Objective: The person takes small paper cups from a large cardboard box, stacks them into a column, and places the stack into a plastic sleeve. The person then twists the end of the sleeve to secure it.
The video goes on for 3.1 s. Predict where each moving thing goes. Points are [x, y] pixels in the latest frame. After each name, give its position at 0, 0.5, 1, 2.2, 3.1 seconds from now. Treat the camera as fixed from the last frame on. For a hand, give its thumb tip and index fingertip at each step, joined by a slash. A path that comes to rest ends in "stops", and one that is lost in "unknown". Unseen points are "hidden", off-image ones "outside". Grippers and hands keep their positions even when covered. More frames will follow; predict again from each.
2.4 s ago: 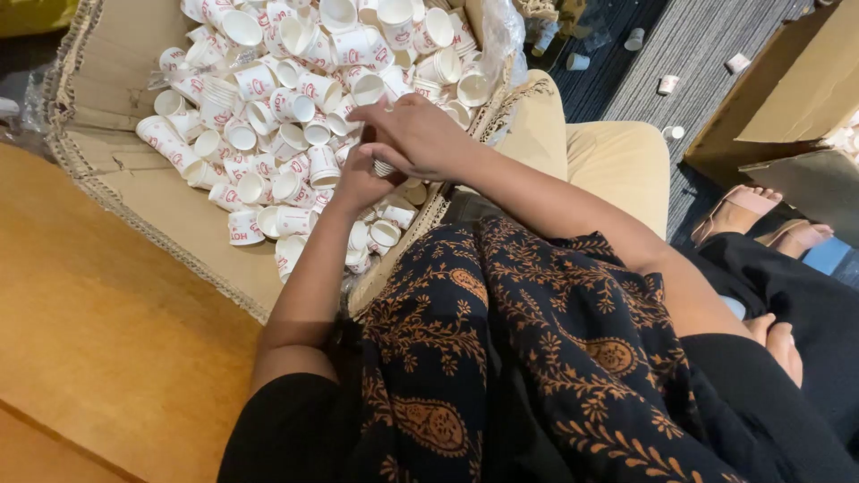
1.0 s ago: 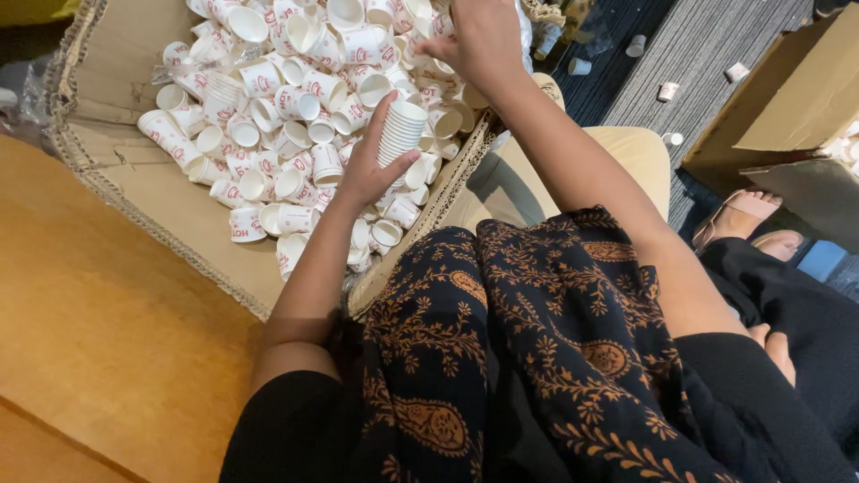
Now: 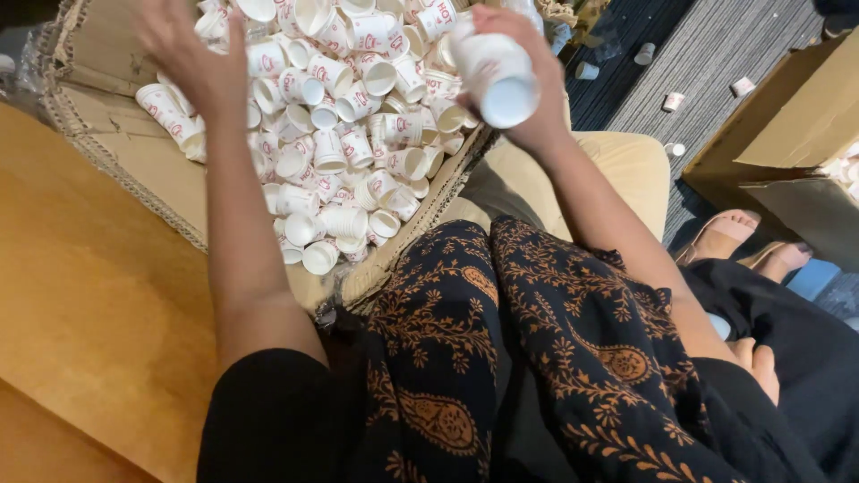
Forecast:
tall stack of paper cups: [494, 70] outside hidden hidden hidden
clear plastic sleeve: hidden [215, 2] outside [735, 106] [722, 105]
left hand: [246, 34]/outside [229, 48]/[223, 29] [630, 28]/[639, 26] [694, 99]/[687, 107] [697, 104]/[700, 116]
right hand: [454, 98]/[483, 34] [851, 69]/outside unknown

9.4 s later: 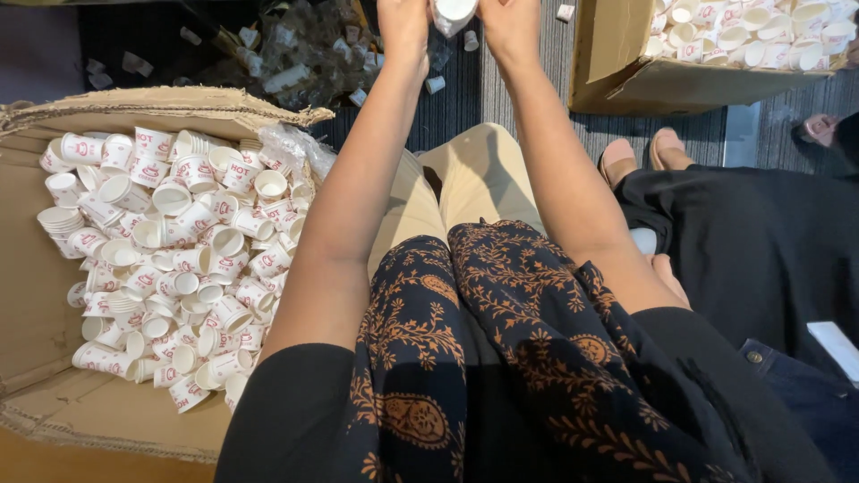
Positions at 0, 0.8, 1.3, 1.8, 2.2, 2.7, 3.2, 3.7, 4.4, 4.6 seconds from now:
tall stack of paper cups: [454, 9] [543, 6] [488, 16] [475, 32] [475, 34] [479, 31] [478, 32] [465, 43] [474, 40] [465, 35]
clear plastic sleeve: [452, 20] [574, 9] [511, 13] [492, 22] [492, 29] [489, 27] [504, 34] [482, 29] [478, 31] [470, 26]
left hand: outside [479, 12]/outside [489, 43]/[469, 5] [496, 63]/[459, 6] [493, 61]/[461, 9] [492, 47]/[469, 5] [491, 54]/[468, 8] [469, 52]/[461, 12] [462, 54]/[469, 17] [464, 46]/[456, 10]
right hand: outside/[481, 3] [493, 20]/[490, 12] [490, 40]/[481, 21] [506, 23]/[511, 16] [504, 28]/[509, 20] [501, 40]/[506, 38] [521, 27]/[513, 23] [495, 37]/[502, 32] [482, 50]/[488, 48] [483, 44]/[485, 41]

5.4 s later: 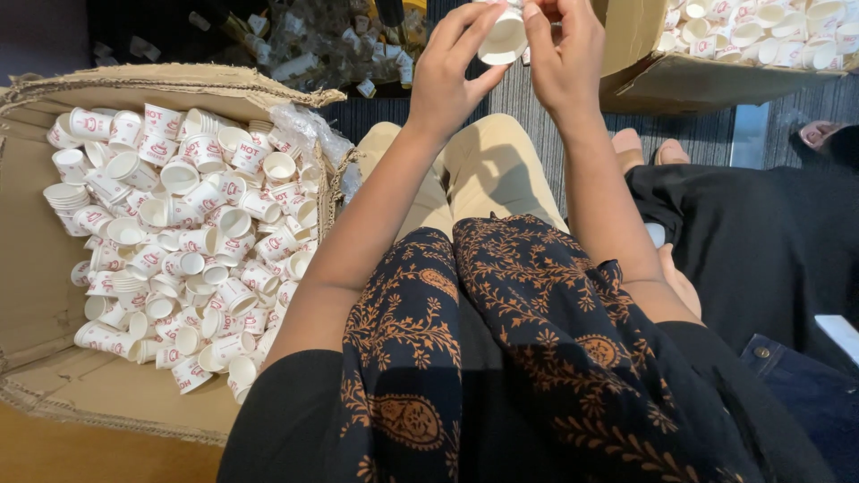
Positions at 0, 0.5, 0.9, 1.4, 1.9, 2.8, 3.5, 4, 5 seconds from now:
tall stack of paper cups: [502, 34] [494, 33] [492, 45] [496, 43] [492, 62] [492, 52] [480, 53] [476, 48] [474, 56]
clear plastic sleeve: [510, 13] [498, 11] [494, 32] [496, 33] [491, 64] [489, 66] [472, 73] [477, 66] [471, 72]
left hand: [506, 68]/[502, 10] [514, 58]/[488, 14] [487, 19]/[487, 7] [491, 18]/[484, 9] [472, 58]/[458, 60] [480, 29]/[466, 44] [472, 41]/[453, 52] [462, 35]/[443, 46] [461, 41]/[445, 54]
right hand: [534, 6]/[536, 1] [517, 28]/[518, 19] [510, 23]/[513, 16] [516, 19]/[516, 9] [505, 36]/[506, 26] [512, 34]/[510, 23] [502, 54]/[515, 16] [501, 61]/[507, 31] [487, 88]/[502, 76]

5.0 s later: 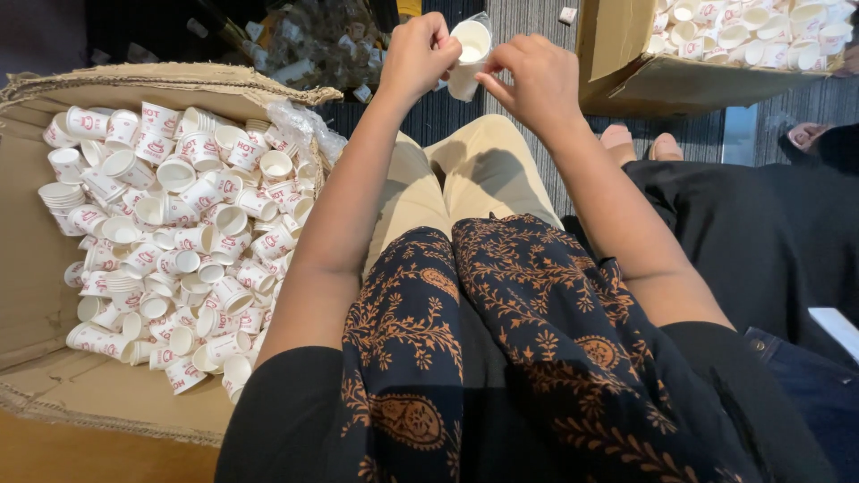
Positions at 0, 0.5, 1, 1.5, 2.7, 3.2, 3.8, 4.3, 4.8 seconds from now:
tall stack of paper cups: [467, 55] [473, 66] [456, 92] [465, 88] [460, 91] hidden hidden hidden hidden
clear plastic sleeve: [464, 71] [471, 81] [448, 103] [465, 91] [462, 81] hidden hidden hidden hidden
left hand: [454, 40]/[439, 53] [459, 50]/[444, 57] [467, 50]/[449, 53] [485, 108]/[470, 53] [465, 46]/[463, 42] [283, 92]/[292, 68] [259, 249]/[205, 236] [261, 237]/[197, 218] [223, 237]/[192, 223]
right hand: [481, 87]/[495, 74] [486, 80]/[492, 66] [483, 88]/[492, 79] [493, 77]/[502, 73] [474, 126]/[479, 52] unknown

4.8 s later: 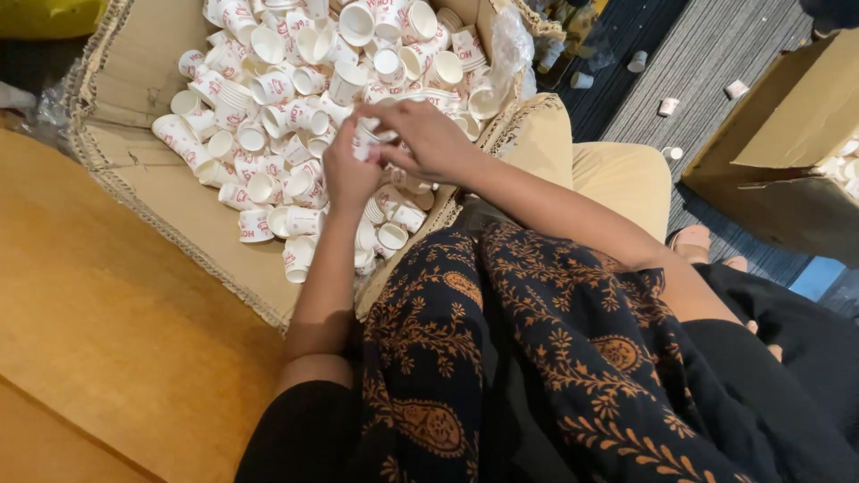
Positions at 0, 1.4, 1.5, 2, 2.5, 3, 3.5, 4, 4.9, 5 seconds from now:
short stack of paper cups: [366, 140] [407, 128] [420, 146] [390, 144] [406, 141] [409, 155] [404, 150] [406, 148] [396, 157] [398, 144]
left hand: [382, 143]/[364, 115] [431, 127]/[408, 114] [444, 138]/[423, 123] [410, 140]/[384, 125] [423, 146]/[395, 118] [433, 151]/[400, 112] [426, 148]/[402, 128] [426, 146]/[395, 117] [421, 147]/[384, 117] [421, 145]/[390, 120]
right hand: [374, 151]/[361, 105] [475, 188]/[463, 186] [482, 197]/[468, 194] [417, 94]/[406, 72] [419, 96]/[444, 89] [399, 147]/[422, 143] [436, 107]/[443, 96] [403, 124]/[390, 97] [391, 149]/[369, 119] [398, 113]/[388, 79]

